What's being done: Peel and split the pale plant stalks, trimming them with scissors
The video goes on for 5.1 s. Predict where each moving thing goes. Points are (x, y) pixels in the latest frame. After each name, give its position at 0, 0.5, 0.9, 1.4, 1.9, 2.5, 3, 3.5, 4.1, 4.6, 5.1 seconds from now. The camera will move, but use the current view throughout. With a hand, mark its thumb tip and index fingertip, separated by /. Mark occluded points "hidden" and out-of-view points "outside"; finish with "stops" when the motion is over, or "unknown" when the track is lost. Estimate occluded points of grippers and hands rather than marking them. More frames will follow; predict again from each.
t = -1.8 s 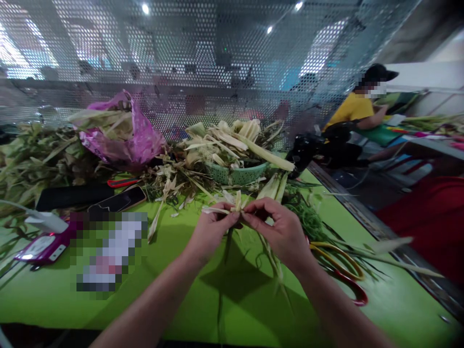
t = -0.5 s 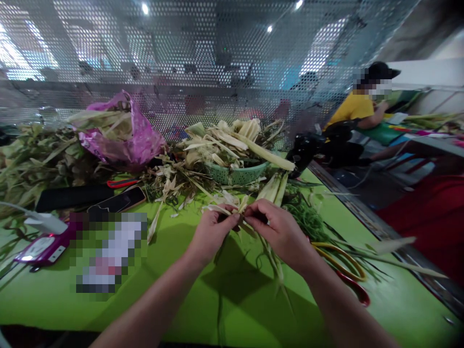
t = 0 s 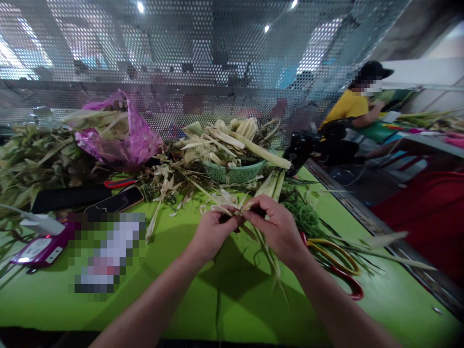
pale husk strip bundle: (238, 212) (233, 208) (237, 210) (238, 211) (237, 209) (213, 205) (197, 194) (199, 195) (219, 212) (227, 213) (228, 213)
thin green string: (218, 295) (218, 295) (218, 295) (218, 295) (218, 295) (218, 295) (218, 295) (198, 298) (235, 216) (226, 220) (219, 223)
left hand: (247, 217)/(245, 221) (237, 208)/(234, 210) (241, 211)/(240, 216) (242, 212)/(241, 215) (237, 211)/(236, 211) (217, 198)/(215, 196) (201, 188)/(197, 188) (201, 189)/(199, 188) (224, 210)/(225, 208) (233, 214)/(232, 211) (233, 219)/(233, 222)
right hand: (245, 210)/(246, 213) (240, 211)/(243, 210) (245, 213)/(246, 215) (246, 214)/(248, 217) (254, 206)/(250, 203) (342, 273)/(329, 247) (308, 258)/(299, 246) (220, 280)/(219, 284) (254, 212)/(253, 206) (246, 209)/(245, 203) (243, 220)/(239, 224)

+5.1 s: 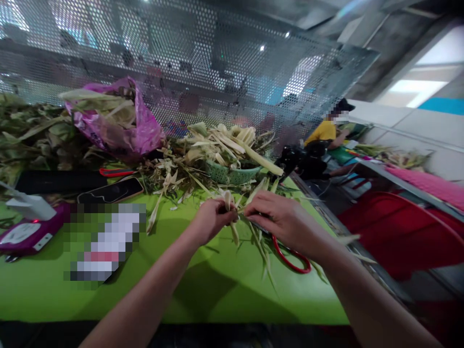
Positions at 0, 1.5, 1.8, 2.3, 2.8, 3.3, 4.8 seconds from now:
pale husk strip bundle: (233, 209) (220, 197) (225, 199) (223, 198) (230, 202) stops
thin green string: (240, 214) (230, 226) (232, 216) (227, 201) (234, 207) stops
left hand: (239, 215)/(238, 217) (223, 189)/(220, 188) (228, 193)/(225, 192) (226, 192)/(222, 191) (239, 214)/(239, 214) (233, 200)/(231, 197) (229, 200)/(226, 195)
right hand: (251, 215)/(247, 218) (263, 209)/(255, 201) (239, 207)/(231, 191) (237, 204)/(231, 202) (241, 202)/(237, 205) (238, 203)/(237, 205) (244, 213)/(234, 208)

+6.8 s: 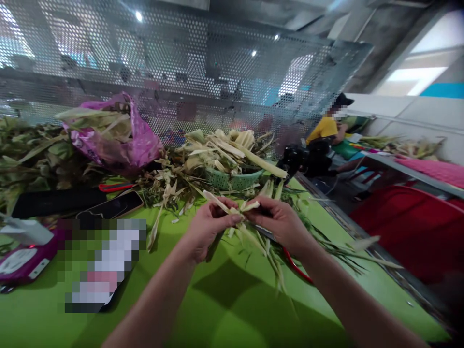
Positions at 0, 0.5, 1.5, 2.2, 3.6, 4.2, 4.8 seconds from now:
pale husk strip bundle: (239, 215) (232, 214) (247, 218) (243, 227) (246, 224) (244, 223) (242, 228)
thin green string: (243, 221) (239, 237) (246, 251) (241, 244) (250, 249) (245, 250) (246, 250)
left hand: (244, 217)/(238, 207) (237, 210)/(234, 206) (237, 230)/(249, 205) (236, 224)/(243, 219) (248, 227)/(243, 229) (244, 222)/(240, 223) (246, 225)/(238, 224)
right hand: (246, 211)/(245, 213) (246, 220)/(239, 215) (249, 213)/(247, 215) (241, 226)/(243, 225) (257, 218)/(248, 220) (250, 224)/(249, 225) (251, 229)/(247, 232)

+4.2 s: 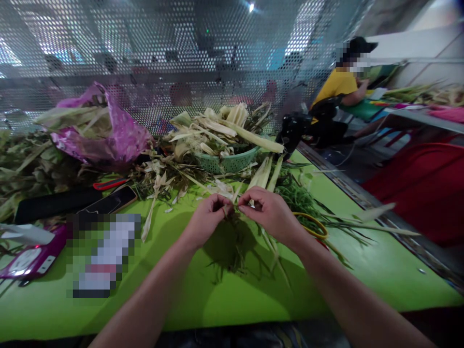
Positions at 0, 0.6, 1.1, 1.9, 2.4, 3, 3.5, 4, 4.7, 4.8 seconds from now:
thin green string: (236, 232) (236, 233) (232, 232) (234, 230) (235, 228) (236, 230) (236, 233) (234, 233) (226, 230) (226, 230)
left hand: (234, 205)/(230, 207) (236, 208)/(229, 207) (229, 211)/(231, 206) (225, 206)/(237, 202) (225, 206)/(237, 203) (226, 204)/(237, 204) (227, 206)/(235, 206) (227, 205)/(232, 203) (223, 203)/(220, 202) (224, 203)/(220, 202)

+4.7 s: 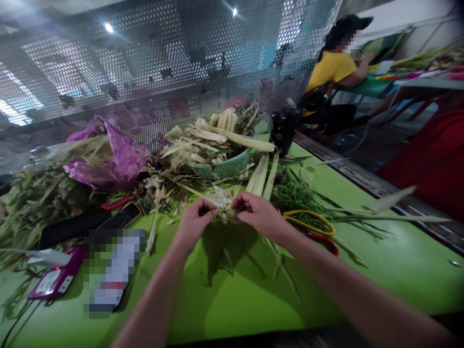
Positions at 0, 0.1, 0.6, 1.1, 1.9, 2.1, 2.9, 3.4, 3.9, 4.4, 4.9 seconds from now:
pale husk strip bundle: (224, 211) (223, 212) (225, 215) (225, 212) (225, 218) (226, 218) (223, 219) (223, 220) (227, 221) stops
thin green string: (223, 237) (223, 238) (226, 241) (227, 241) (231, 246) (232, 246) (232, 245) (232, 247) (233, 246) (232, 248) (230, 249)
left hand: (218, 210)/(215, 210) (218, 210)/(216, 209) (223, 216)/(219, 215) (218, 211)/(218, 214) (224, 216)/(224, 213) (227, 218)/(226, 215) (222, 211)/(219, 209) (222, 211)/(218, 209) (226, 215)/(221, 211) stops
right hand: (239, 215)/(234, 210) (233, 214)/(230, 209) (231, 211)/(231, 215) (234, 212)/(234, 217) (228, 214)/(228, 214) (228, 214)/(228, 211) (228, 215)/(228, 213) (226, 217)/(228, 211) (232, 217)/(230, 208) (232, 220)/(233, 222) (238, 210)/(236, 211)

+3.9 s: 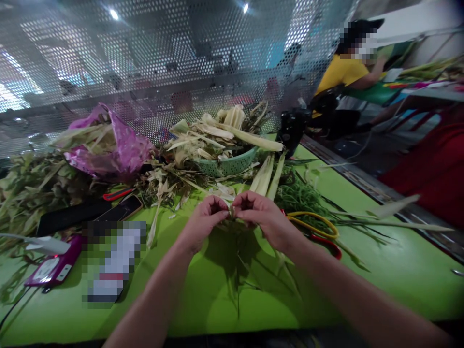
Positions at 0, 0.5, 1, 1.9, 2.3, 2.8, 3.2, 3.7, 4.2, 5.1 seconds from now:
pale husk strip bundle: (232, 218) (231, 217) (234, 217) (236, 215) (234, 214) (235, 212) (234, 209) stops
left hand: (231, 212)/(226, 208) (230, 213)/(226, 209) (228, 212)/(225, 208) (236, 213)/(232, 214) (233, 212)/(229, 210) (235, 215)/(230, 209) (229, 213)/(231, 211) (229, 211)/(230, 211) (241, 222)/(230, 216) (217, 206)/(212, 210)
right hand: (238, 214)/(236, 205) (237, 218)/(238, 219) (244, 208)/(242, 208) (240, 205)/(234, 202) (236, 214)/(233, 210) (238, 213)/(238, 215) (238, 214)/(238, 215) (238, 210)/(238, 212) (236, 210)/(237, 212) (239, 204)/(244, 206)

